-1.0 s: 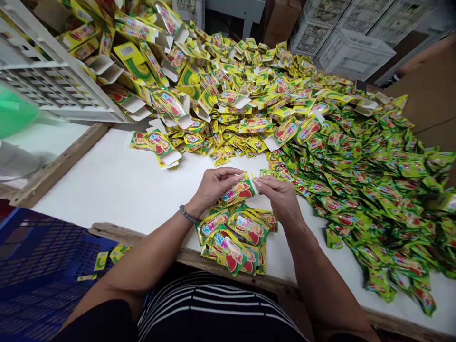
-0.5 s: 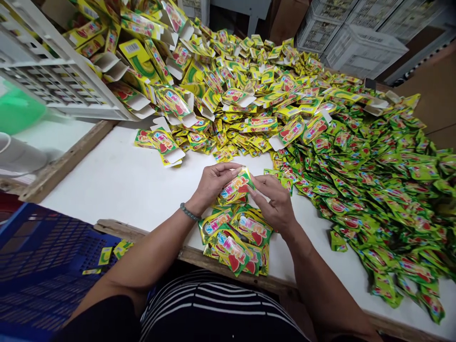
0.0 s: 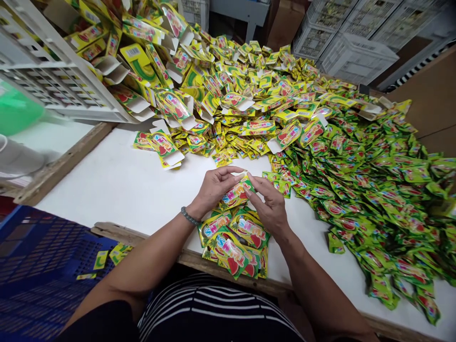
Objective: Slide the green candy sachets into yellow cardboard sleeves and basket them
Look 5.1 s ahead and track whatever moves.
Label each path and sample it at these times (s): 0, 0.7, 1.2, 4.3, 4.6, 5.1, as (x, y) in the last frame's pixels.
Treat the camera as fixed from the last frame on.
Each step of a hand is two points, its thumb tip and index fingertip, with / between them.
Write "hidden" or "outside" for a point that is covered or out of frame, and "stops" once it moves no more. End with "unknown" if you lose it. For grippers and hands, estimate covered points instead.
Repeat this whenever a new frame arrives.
yellow watermelon-print cardboard sleeve: (237, 192) (229, 200) stops
yellow watermelon-print cardboard sleeve: hidden hidden hidden (255, 170) (252, 171) (268, 166)
green candy sachet: hidden (268, 183) (259, 181) (280, 172) (289, 172) (307, 170)
left hand: (247, 178)/(245, 172) (226, 161)/(221, 150) unknown
right hand: (249, 190)/(244, 174) (268, 187)/(270, 176) (257, 181)/(262, 179) (272, 173)/(277, 170) (280, 174)/(287, 169) (297, 170)/(307, 168)

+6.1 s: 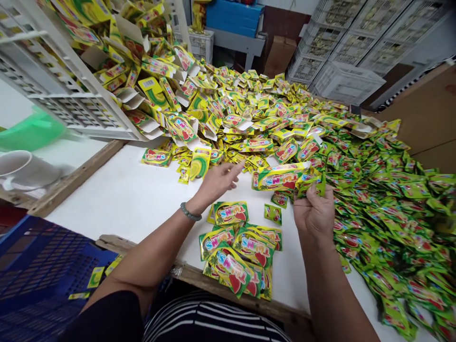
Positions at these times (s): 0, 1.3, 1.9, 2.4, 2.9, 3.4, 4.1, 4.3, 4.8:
yellow watermelon-print cardboard sleeve: (279, 178) (252, 196) (254, 199) (258, 193) (259, 194) (261, 194) (253, 194) (252, 195) (250, 174)
left hand: (245, 166)/(239, 173) (256, 185)/(267, 182) (255, 187)/(268, 179) (257, 186)/(262, 170) (257, 182)/(268, 176) (260, 184)/(268, 175) (255, 181)/(268, 184) (249, 174)/(263, 186) (257, 180)/(254, 174)
right hand: (304, 185)/(314, 181) (274, 197)/(276, 180) (272, 196)/(276, 179) (280, 187)/(284, 188) (281, 190)/(289, 190) (277, 189)/(285, 190) (267, 204)/(264, 181) (270, 198)/(262, 184) (277, 195)/(282, 196)

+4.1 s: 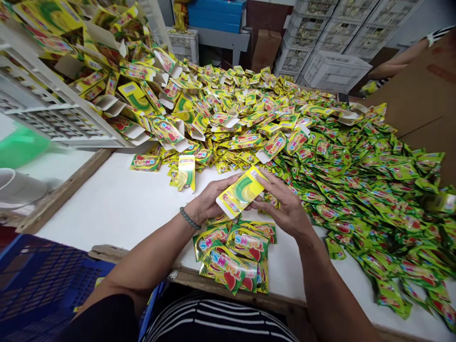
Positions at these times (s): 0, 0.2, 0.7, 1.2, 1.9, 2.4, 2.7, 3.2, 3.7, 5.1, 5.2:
yellow watermelon-print cardboard sleeve: (241, 192) (241, 193) (237, 172) (233, 178) (238, 190) (247, 196) (244, 194) (239, 188) (237, 192) (247, 185) (243, 190)
green candy sachet: hidden hidden hidden (288, 192) (287, 177) (269, 189) (271, 189) hidden hidden hidden hidden
small yellow sachet: hidden hidden hidden hidden hidden hidden hidden (265, 189) (274, 183) hidden hidden
left hand: (242, 179)/(256, 180) (236, 172)/(251, 183) (244, 177)/(242, 172) (241, 180)/(237, 173) (249, 194)/(249, 185) (255, 200)/(256, 192) (255, 199)/(255, 190) (249, 188)/(243, 181) (248, 189)/(243, 185) (250, 178)/(244, 165) (252, 181)/(246, 167)
right hand: (256, 200)/(251, 178) (259, 194)/(250, 181) (267, 190)/(273, 190) (276, 198)/(285, 190) (279, 180)/(286, 173) (262, 189)/(263, 189) (266, 191)/(266, 192) (267, 184)/(271, 184) (274, 180)/(278, 176) (262, 185)/(265, 175) (260, 187)/(259, 178)

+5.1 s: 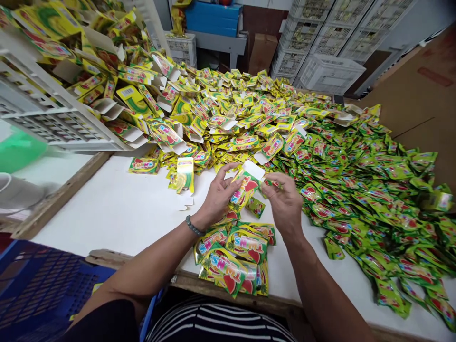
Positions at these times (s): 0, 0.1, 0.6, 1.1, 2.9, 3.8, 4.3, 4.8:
yellow watermelon-print cardboard sleeve: (245, 187) (241, 192) (241, 199) (245, 200) (225, 230) stops
yellow watermelon-print cardboard sleeve: (185, 176) (185, 176) (185, 176) (185, 176) (200, 158) (241, 195) (241, 187) (240, 187)
left hand: (248, 181)/(242, 167) (250, 183)/(244, 169) (252, 188)/(240, 177) (254, 195)/(251, 181) (206, 157)/(189, 147) (242, 197)/(246, 192) (239, 181)/(242, 174) (236, 177)/(240, 175)
right hand: (260, 187)/(263, 177) (258, 188)/(257, 180) (254, 191)/(248, 185) (257, 192)/(255, 187) (264, 188)/(268, 182) (263, 189)/(268, 178) (266, 193)/(256, 186) (263, 197)/(249, 190)

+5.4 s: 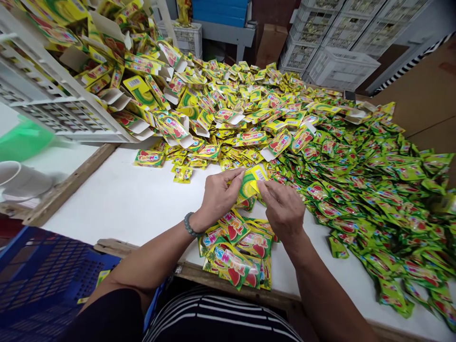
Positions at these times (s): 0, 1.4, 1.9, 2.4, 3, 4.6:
yellow watermelon-print cardboard sleeve: (251, 181) (255, 175) (247, 166) (245, 183) (245, 192) (227, 171)
green candy sachet: hidden hidden hidden (281, 182) (262, 179) hidden
left hand: (245, 175)/(251, 171) (246, 165)/(256, 171) (251, 170)/(244, 165) (249, 183)/(243, 182) (255, 188)/(250, 185) (231, 168)/(225, 165)
right hand: (268, 195)/(253, 182) (267, 186)/(262, 177) (273, 178)/(267, 181) (273, 180)/(276, 180) (261, 181)/(259, 172) (263, 147)/(259, 147)

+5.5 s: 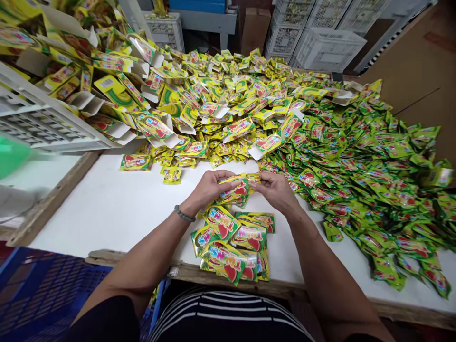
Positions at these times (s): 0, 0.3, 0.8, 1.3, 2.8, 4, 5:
yellow watermelon-print cardboard sleeve: (233, 190) (235, 185) (236, 181) (237, 185) (234, 189) (234, 186) (232, 198)
left hand: (243, 184)/(240, 182) (243, 179)/(239, 176) (239, 170)/(235, 170) (247, 180)/(242, 168) (240, 176)/(238, 170) (238, 171)/(236, 164) (242, 201)/(243, 178)
right hand: (247, 182)/(253, 186) (253, 173)/(252, 176) (249, 175)/(252, 166) (253, 177)/(250, 175) (251, 183)/(245, 176) (252, 182)/(242, 170) (248, 211)/(255, 194)

